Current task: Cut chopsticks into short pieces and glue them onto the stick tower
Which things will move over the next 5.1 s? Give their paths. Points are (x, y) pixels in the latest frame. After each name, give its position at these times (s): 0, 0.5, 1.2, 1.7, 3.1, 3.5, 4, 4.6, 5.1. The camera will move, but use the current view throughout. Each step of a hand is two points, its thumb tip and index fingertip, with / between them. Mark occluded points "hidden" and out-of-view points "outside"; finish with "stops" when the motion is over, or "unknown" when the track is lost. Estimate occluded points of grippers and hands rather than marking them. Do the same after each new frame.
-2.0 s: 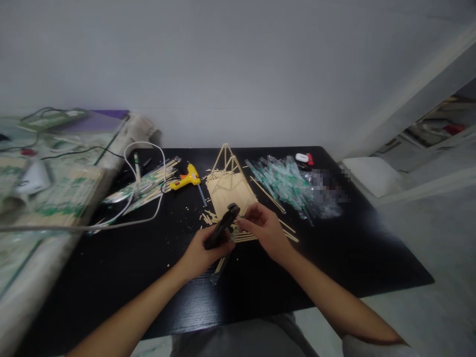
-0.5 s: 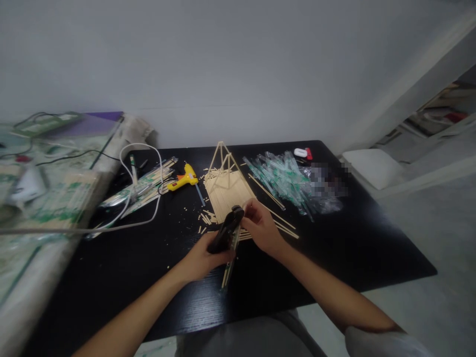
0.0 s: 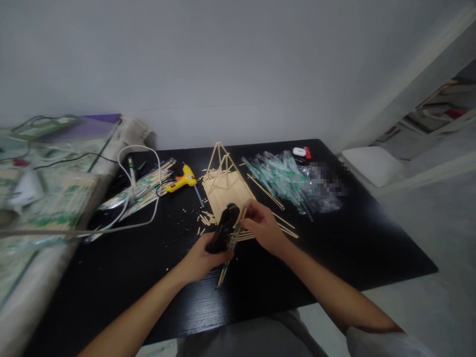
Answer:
black cutting shears: (224, 227) (223, 226) (219, 226) (220, 228) (217, 225) (220, 229) (223, 230) (210, 216) (214, 219)
clear green-printed chopstick wrapper: (232, 245) (232, 245) (237, 227) (236, 228) (240, 221) (239, 236) (281, 177) hidden hidden
wooden chopstick: (231, 245) (231, 245) (239, 222) (239, 221) (322, 202) (268, 236) (263, 238) (255, 241) (256, 241)
wooden chopstick: (233, 246) (233, 246) (240, 223) (240, 222) (319, 204) (268, 237) (260, 237) (249, 236) (254, 230)
left hand: (233, 253)/(222, 254) (234, 253)/(225, 252) (233, 239)/(229, 246) (231, 240)/(226, 249) (232, 238)/(226, 246) (233, 241)/(228, 248) (232, 242)/(229, 250) (224, 228)/(222, 234) (228, 234)/(224, 236)
right hand: (238, 221)/(245, 218) (239, 221)/(244, 217) (249, 198)/(246, 200) (241, 208)/(238, 210) (329, 171)/(317, 183) (242, 216)/(250, 226) (273, 171)/(280, 172) (255, 213)/(252, 232) (263, 216)/(256, 229)

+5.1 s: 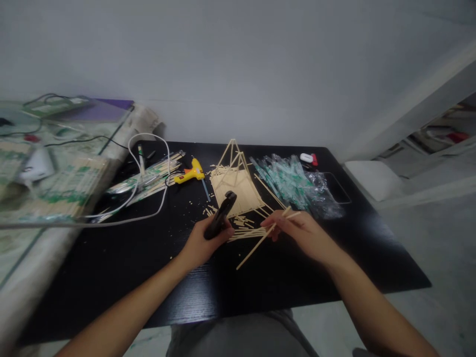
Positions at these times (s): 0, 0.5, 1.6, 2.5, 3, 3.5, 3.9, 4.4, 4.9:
black cutting shears: (221, 213) (195, 200) (183, 196) (245, 264) (212, 208) (217, 208) (221, 213) (223, 216) (224, 216)
wooden chopstick: (263, 238) (291, 244) (234, 210) (302, 196) (269, 222) (258, 225) (254, 223) (248, 220) (247, 220)
wooden chopstick: (271, 225) hidden hidden (257, 252) stops
left hand: (234, 229)/(229, 231) (215, 211)/(215, 216) (205, 203)/(207, 208) (223, 263)/(230, 259) (219, 217)/(217, 223) (217, 216)/(217, 212) (216, 222)/(217, 219) (218, 225)/(220, 218) (217, 226)/(221, 218)
right hand: (273, 215)/(263, 227) (268, 214)/(261, 208) (231, 207)/(229, 213) (303, 186)/(289, 194) (265, 219)/(264, 217) (256, 225)/(251, 220) (251, 223)/(249, 220) (235, 212)/(237, 216) (236, 211)/(237, 219)

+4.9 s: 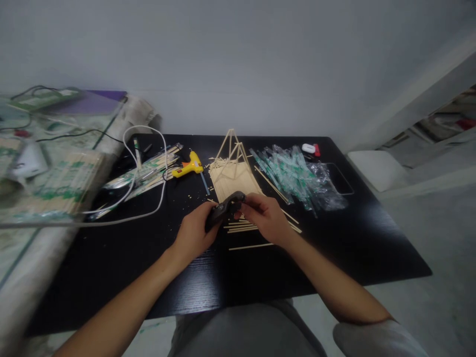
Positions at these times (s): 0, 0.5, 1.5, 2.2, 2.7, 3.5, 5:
left hand: (217, 219)/(221, 211) (218, 220)/(221, 211) (219, 219)/(221, 212) (218, 219)/(218, 219) stops

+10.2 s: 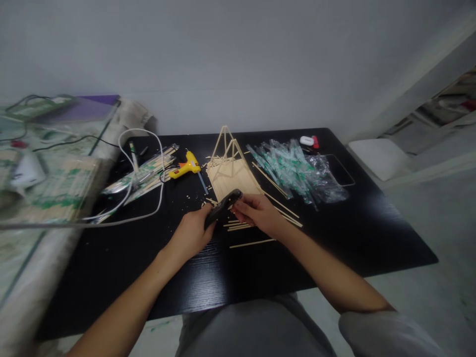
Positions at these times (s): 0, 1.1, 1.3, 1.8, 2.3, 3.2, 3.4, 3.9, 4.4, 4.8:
black cutting shears: (222, 207) (221, 207) (221, 206) (212, 200) (210, 205) (209, 204) (212, 202) (218, 202) stops
wooden chopstick: (245, 213) (252, 217) (253, 217) (255, 223) (257, 224) (257, 225) (257, 224) (255, 217) (255, 213) (252, 212)
left hand: (212, 220)/(214, 220) (212, 220)/(215, 221) (213, 219)/(215, 221) (221, 216)/(212, 224) (224, 221)/(213, 228) (219, 212)/(219, 225) (223, 214)/(222, 221) (208, 213)/(206, 202) (206, 212)/(202, 194) (206, 212)/(204, 195)
right hand: (232, 202)/(234, 213) (232, 201)/(235, 213) (232, 201)/(233, 212) (237, 197)/(232, 209) (239, 195)/(235, 203) (239, 195)/(231, 190) (238, 196)/(231, 191) (233, 197)/(236, 204) (230, 197)/(243, 206) (226, 195)/(238, 205)

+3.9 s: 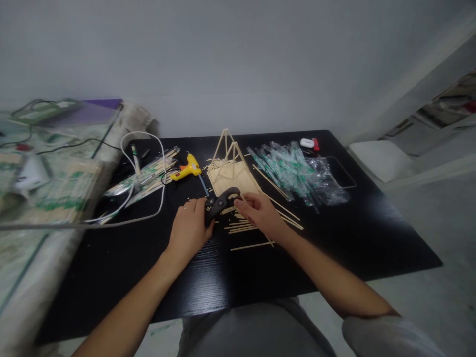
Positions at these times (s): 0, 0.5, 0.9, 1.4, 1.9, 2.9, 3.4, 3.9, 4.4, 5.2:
black cutting shears: (219, 204) (218, 203) (221, 202) (206, 194) (200, 192) (199, 195) (186, 192) stops
wooden chopstick: (257, 219) (256, 216) (253, 214) (255, 216) (255, 220) (250, 198) (242, 202) (236, 229) stops
left hand: (210, 216)/(207, 204) (207, 214)/(204, 196) (207, 214)/(205, 197) (201, 206)/(194, 193) (204, 204)/(199, 196) (219, 211)/(215, 209) (211, 203)/(208, 204) (206, 200)/(205, 209) stops
right hand: (234, 200)/(238, 207) (231, 199)/(244, 209) (227, 198)/(239, 207) (228, 203)/(235, 209) (231, 190)/(225, 202) (275, 187)/(280, 192) (269, 196)/(270, 201) (277, 210)/(278, 211) (271, 206)/(267, 205) (271, 204)/(269, 207)

